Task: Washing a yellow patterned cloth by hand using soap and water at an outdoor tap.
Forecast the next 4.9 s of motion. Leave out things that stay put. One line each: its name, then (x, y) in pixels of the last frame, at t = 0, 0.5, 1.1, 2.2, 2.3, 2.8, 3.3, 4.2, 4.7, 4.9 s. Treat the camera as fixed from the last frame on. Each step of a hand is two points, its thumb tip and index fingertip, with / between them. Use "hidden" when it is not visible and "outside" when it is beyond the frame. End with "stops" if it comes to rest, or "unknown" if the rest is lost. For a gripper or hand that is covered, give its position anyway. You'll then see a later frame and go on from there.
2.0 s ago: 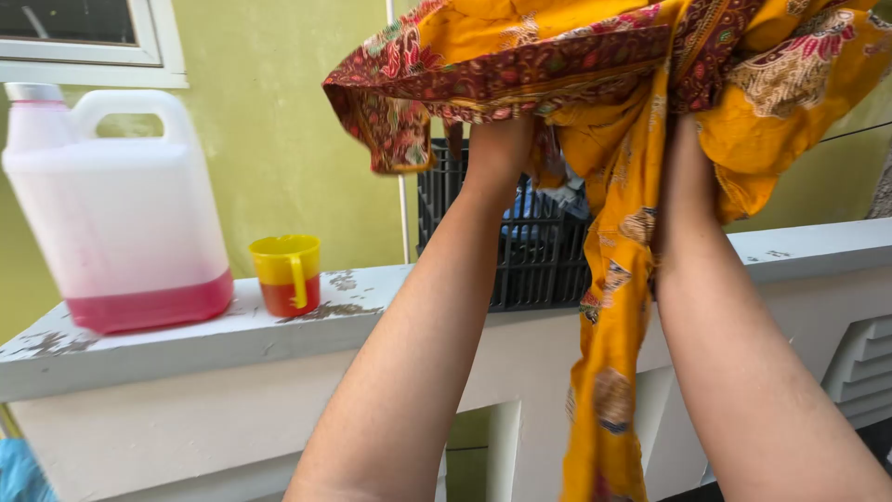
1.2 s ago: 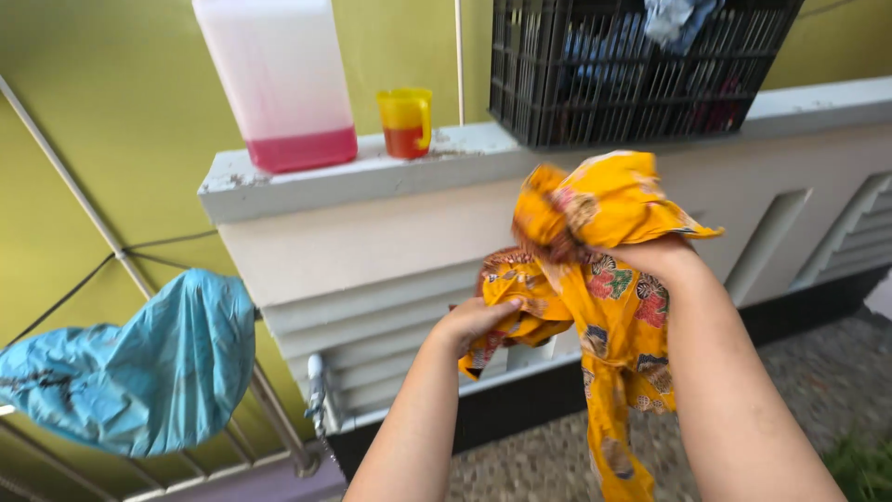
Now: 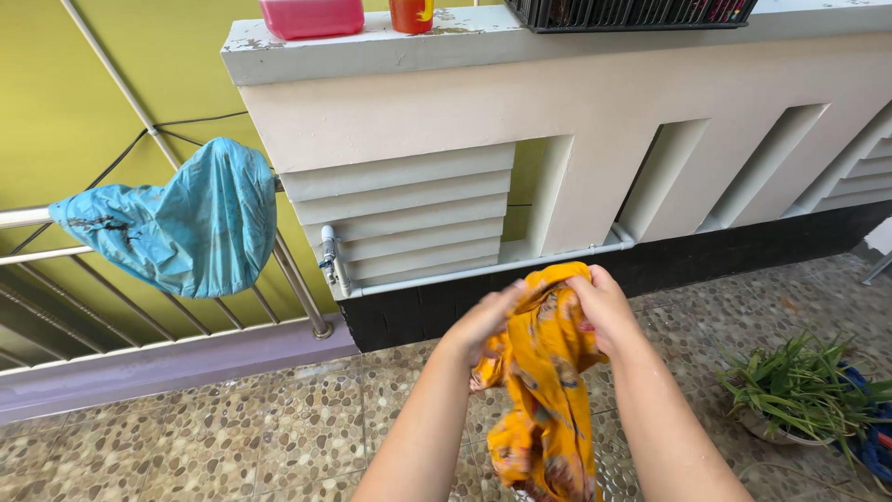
yellow patterned cloth: (544, 370) (535, 375) (479, 388) (349, 382) (340, 394) (334, 377) (329, 375) (333, 347) (321, 320) (344, 316)
small blue tap handle: (326, 262) (326, 262) (326, 262) (326, 262) (326, 262) (326, 262) (346, 277) (356, 283) (352, 277) (351, 275)
left hand: (522, 289)/(524, 294) (503, 309)/(511, 302) (481, 301)/(478, 287) (309, 320)/(290, 281) (331, 331)/(321, 283) (314, 316)/(317, 309) (329, 325)/(340, 327) (355, 324)/(367, 317) (348, 284)/(367, 276) (342, 276)/(352, 269)
right hand: (563, 282)/(561, 280) (555, 336)/(560, 293) (519, 309)/(520, 295) (374, 281)/(370, 285) (342, 303)/(346, 303) (376, 313)/(370, 299) (347, 286)/(364, 292) (362, 297)/(376, 300) (367, 323)/(377, 320) (391, 301)/(394, 305)

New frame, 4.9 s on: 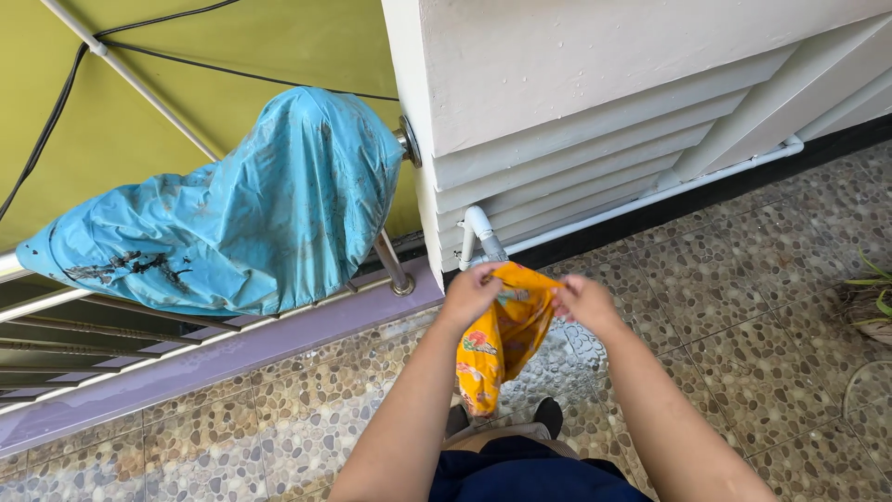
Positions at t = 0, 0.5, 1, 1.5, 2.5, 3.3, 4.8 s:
yellow patterned cloth: (499, 328) (498, 323) (502, 303) (496, 310) (499, 326) (500, 324) (527, 327)
left hand: (500, 281)/(508, 267) (493, 298)/(487, 273) (479, 240)/(476, 231) (537, 273)/(483, 254) (526, 303)/(509, 309) (516, 306)/(509, 309) (510, 286)/(504, 284)
right hand: (550, 296)/(548, 297) (519, 288)/(510, 263) (529, 239)/(524, 210) (501, 288)/(515, 256) (513, 356)/(504, 343) (500, 294)/(519, 287) (518, 303)/(523, 277)

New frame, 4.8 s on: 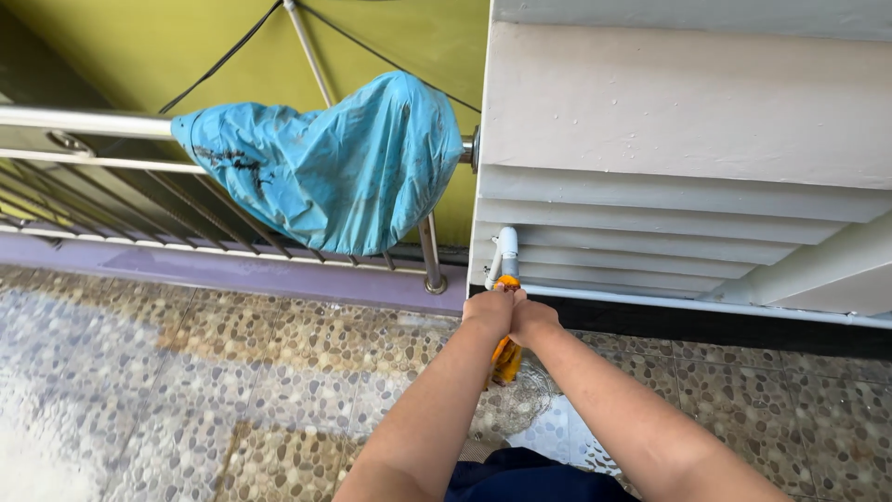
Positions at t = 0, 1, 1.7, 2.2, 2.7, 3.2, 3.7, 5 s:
yellow patterned cloth: (506, 349) (512, 335) (497, 330) (510, 342) (491, 337) (486, 348) (501, 375) (518, 379)
left hand: (506, 306)/(503, 304) (510, 317)/(515, 288) (500, 368)/(471, 324) (506, 328)/(502, 317) (494, 320)/(501, 315) (485, 320)/(513, 331) (483, 319)/(494, 334) (493, 326)/(499, 332)
right hand: (506, 323)/(522, 304) (540, 353)/(546, 325) (517, 339)/(514, 332) (526, 335)/(526, 296) (496, 334)/(495, 320) (517, 339)/(497, 347) (517, 358)/(507, 337) (528, 335)/(529, 333)

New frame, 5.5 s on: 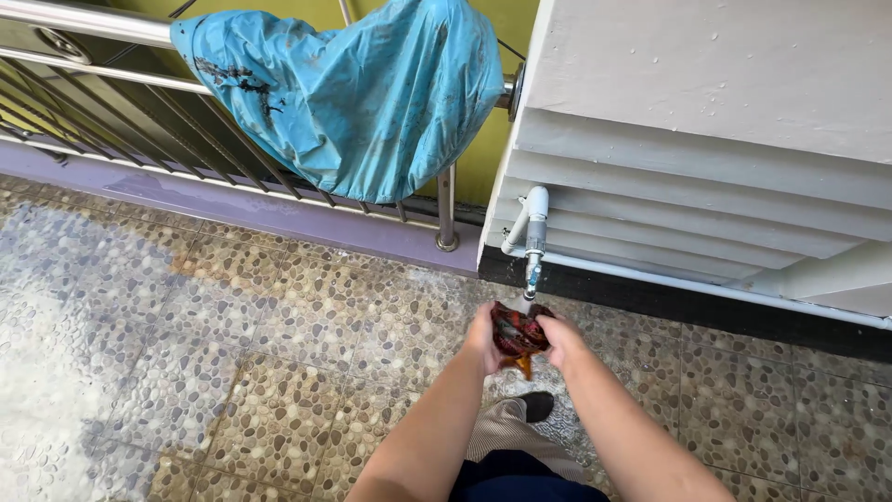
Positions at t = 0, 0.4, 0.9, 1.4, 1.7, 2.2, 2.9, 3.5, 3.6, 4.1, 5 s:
yellow patterned cloth: (517, 335) (519, 354) (515, 348) (512, 333) (530, 339) (496, 339) (497, 345) (489, 328) (484, 326) (463, 327) (465, 334)
left hand: (493, 303)/(514, 312) (509, 311)/(522, 327) (515, 334)/(521, 335) (499, 307)/(502, 307) (520, 327)/(530, 319) (491, 321)/(492, 317) (477, 300)/(499, 316) (518, 335)/(515, 330) (516, 332)/(514, 327) (520, 319)/(514, 320) (511, 316)/(500, 325)
right hand: (534, 314)/(532, 312) (539, 336)/(533, 328) (526, 314)/(521, 313) (538, 352)/(530, 344) (536, 306)/(541, 310) (514, 319)/(510, 336) (503, 312)/(504, 312) (530, 319)/(529, 328) (534, 311)/(531, 315) (528, 304)/(526, 303) (511, 286)/(521, 269)

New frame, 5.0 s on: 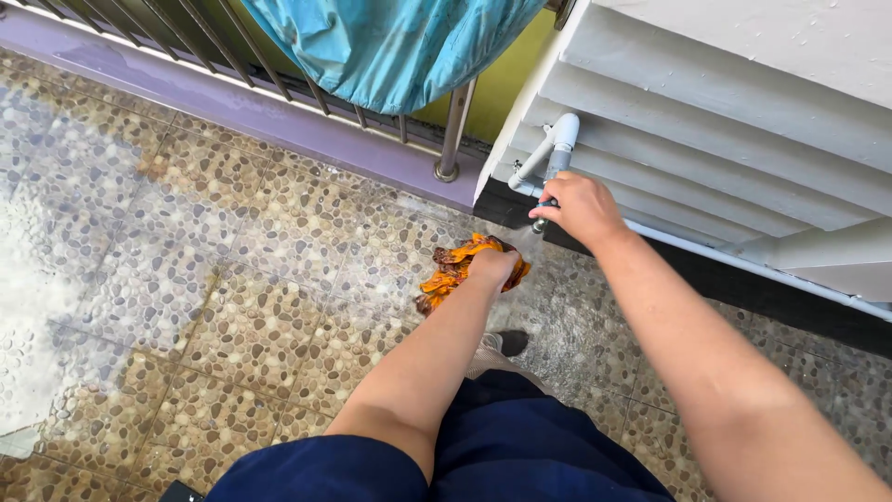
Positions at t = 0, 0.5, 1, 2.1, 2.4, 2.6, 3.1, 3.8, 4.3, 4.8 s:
yellow patterned cloth: (467, 268) (520, 261) (602, 193) outside outside outside outside outside outside outside
small blue tap handle: (548, 206) (576, 230) stops
left hand: (518, 255)/(503, 263) (543, 195)/(540, 214) (636, 67)/(632, 84) outside outside outside outside outside outside outside
right hand: (533, 219)/(546, 203) (571, 239)/(581, 209) (616, 187)/(652, 125) outside unknown

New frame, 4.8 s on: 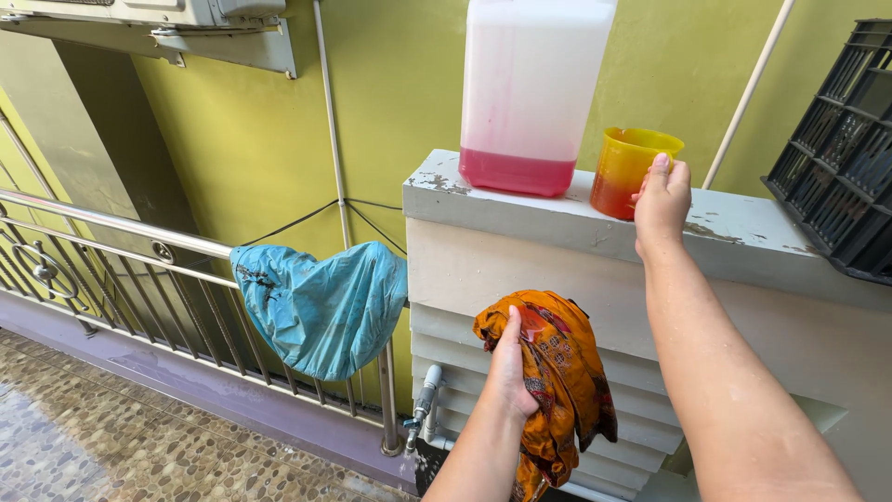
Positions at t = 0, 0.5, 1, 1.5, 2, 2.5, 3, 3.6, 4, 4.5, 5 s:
yellow patterned cloth: (553, 379) (540, 409) (506, 420) (459, 476) (386, 427) (316, 434) (339, 461) (334, 449) (328, 436) (345, 491) (334, 446)
left hand: (511, 307)/(564, 316) (501, 325)/(548, 331) (470, 354)/(520, 355) (453, 379)/(480, 385) (371, 400)/(395, 407) (307, 409)/(338, 406) (332, 411)/(352, 413) (325, 416)/(342, 414) (295, 408)/(297, 411) (340, 442)/(331, 425) (264, 403)/(256, 394)
right hand: (663, 157)/(649, 172) (522, 305)/(519, 288) (503, 387)/(498, 352) (455, 372)/(457, 350) (382, 356)/(401, 349) (310, 410)/(323, 432) (358, 399)/(349, 422) (307, 400)/(329, 422) (368, 394)/(370, 411) (354, 363)/(346, 371) (410, 352)/(410, 354)

